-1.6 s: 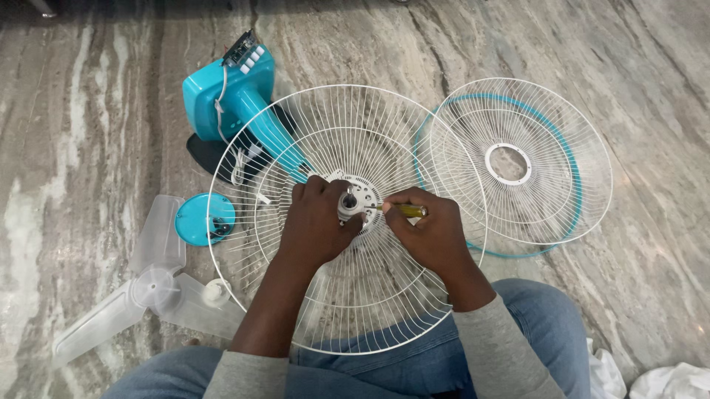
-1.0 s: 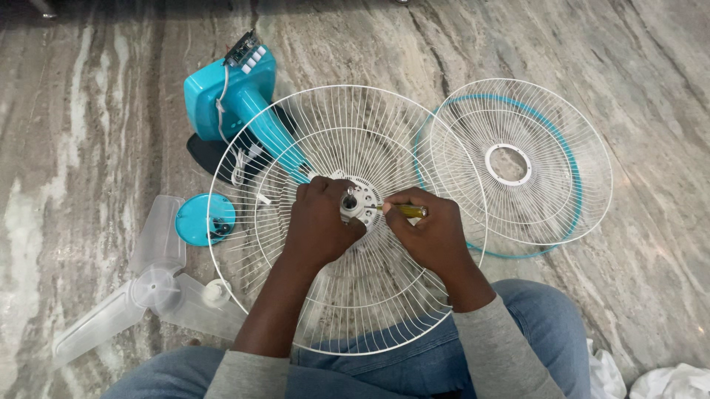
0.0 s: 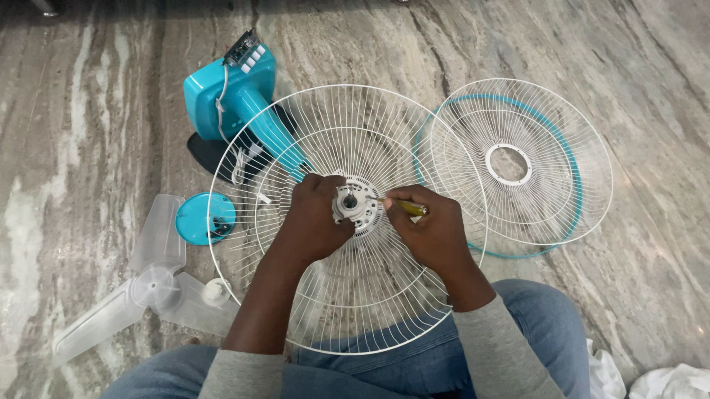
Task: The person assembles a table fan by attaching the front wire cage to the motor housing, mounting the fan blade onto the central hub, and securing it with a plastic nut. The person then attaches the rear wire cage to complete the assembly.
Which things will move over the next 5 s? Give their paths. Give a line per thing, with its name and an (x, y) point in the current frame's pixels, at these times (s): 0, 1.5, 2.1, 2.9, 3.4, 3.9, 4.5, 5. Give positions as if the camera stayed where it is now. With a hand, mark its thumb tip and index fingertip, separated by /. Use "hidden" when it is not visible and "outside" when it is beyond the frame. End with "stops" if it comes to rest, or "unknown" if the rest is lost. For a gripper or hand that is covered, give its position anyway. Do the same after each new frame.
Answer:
left hand: (348, 227)/(341, 181) (367, 217)/(338, 191) (366, 216)/(346, 187) (347, 221)/(355, 185) (346, 223)/(333, 181) (345, 230)/(332, 192) (349, 226)/(332, 193) (342, 220)/(340, 187)

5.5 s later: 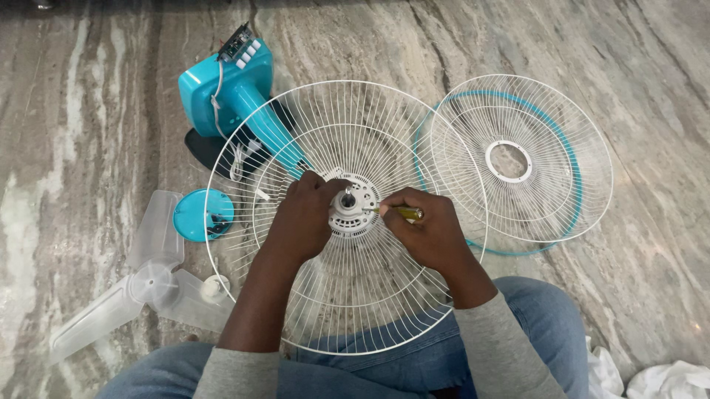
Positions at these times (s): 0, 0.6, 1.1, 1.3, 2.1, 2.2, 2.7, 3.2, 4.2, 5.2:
left hand: (328, 213)/(347, 185) (324, 215)/(343, 186) (355, 225)/(335, 193) (367, 216)/(341, 189) (359, 227)/(359, 190) (358, 227)/(358, 190) (359, 224)/(337, 192) (351, 227)/(343, 193) (338, 224)/(338, 188) (362, 217)/(333, 195)

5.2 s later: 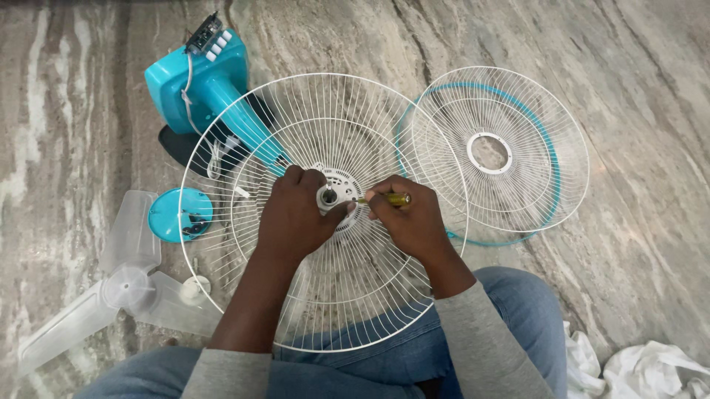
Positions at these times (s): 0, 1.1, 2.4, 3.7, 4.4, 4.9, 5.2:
left hand: (349, 211)/(320, 189) (341, 224)/(338, 187) (327, 220)/(323, 185) (326, 221)/(310, 183) (317, 210)/(314, 185) (313, 206)/(315, 182) (311, 203)/(315, 180)

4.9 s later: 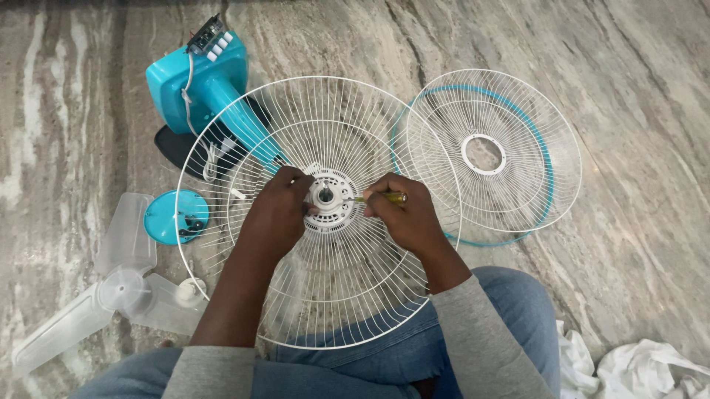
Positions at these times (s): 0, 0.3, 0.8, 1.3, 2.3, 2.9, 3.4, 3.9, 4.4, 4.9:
yellow-handled screwdriver: (384, 197) (383, 199) (381, 201) (382, 203) (366, 203) (362, 207) (360, 208) (364, 209) (352, 201) (344, 197)
left hand: (309, 207)/(312, 183) (307, 204)/(311, 182) (305, 197)/(310, 180) (309, 203)/(310, 181) (344, 212)/(330, 182) (344, 215)/(332, 182) (339, 220)/(335, 186) (341, 219)/(334, 185) (307, 200)/(310, 190) (306, 195)/(314, 180)
right hand: (367, 197)/(365, 199) (369, 199)/(364, 201) (366, 201)/(363, 204) (368, 205)/(365, 205) (357, 207)/(371, 213) (359, 215)/(370, 211) (358, 216)/(368, 205) (359, 217)/(368, 206) (338, 224)/(341, 188) (332, 223)/(338, 188)

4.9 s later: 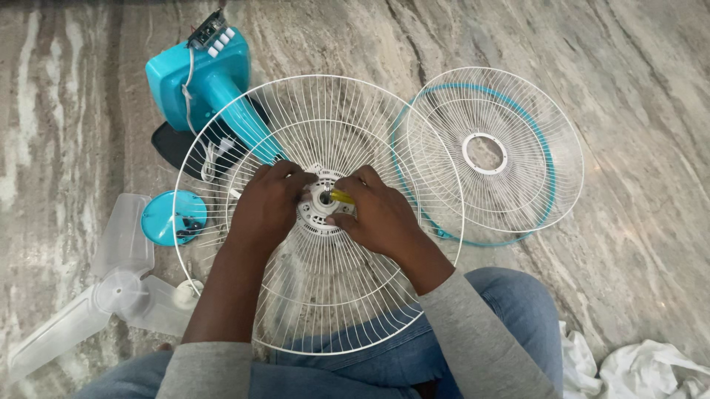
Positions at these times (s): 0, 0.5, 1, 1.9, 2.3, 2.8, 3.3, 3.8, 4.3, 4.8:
left hand: (304, 194)/(312, 179) (302, 191)/(309, 183) (304, 187)/(304, 186) (329, 223)/(309, 182) (327, 223)/(312, 185) (325, 224)/(310, 185) (319, 219)/(311, 189) (317, 213)/(310, 188) (327, 222)/(319, 185) (320, 219)/(322, 187)
right hand: (331, 223)/(337, 188) (330, 224)/(338, 191) (320, 229)/(345, 203) (340, 229)/(347, 198) (334, 236)/(345, 202) (339, 227)/(352, 209) (338, 224)/(347, 207) (339, 223)/(349, 210) (341, 227)/(351, 197) (345, 226)/(347, 194)

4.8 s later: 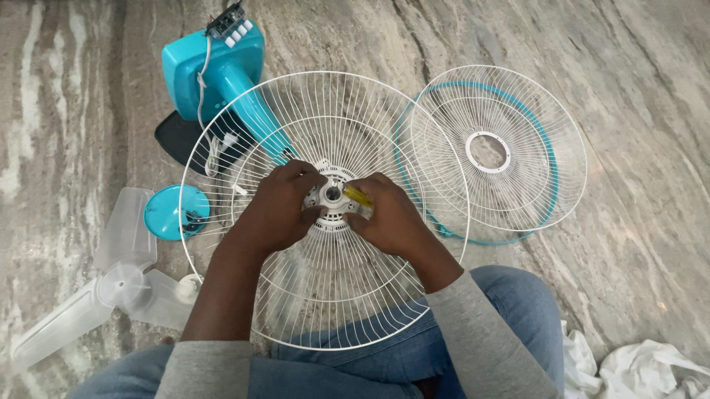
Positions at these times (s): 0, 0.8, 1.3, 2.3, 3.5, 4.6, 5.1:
yellow-handled screwdriver: (357, 195) (359, 195) (358, 195) (365, 195) (369, 202) (372, 202) (391, 194)
translucent three-blade fan propeller: (123, 286) (123, 286) (123, 286) (123, 286) (123, 286) (78, 284) (12, 264)
left hand: (323, 214)/(325, 181) (316, 208)/(326, 182) (315, 200)/(329, 183) (315, 205)/(330, 178) (297, 157)/(274, 161) (126, 253)/(81, 252) (15, 202)/outside
right hand: (347, 221)/(349, 190) (349, 217)/(350, 186) (347, 221)/(348, 194) (347, 220)/(348, 190) (343, 216)/(348, 199) (343, 211)/(348, 196) (355, 202)/(356, 186)

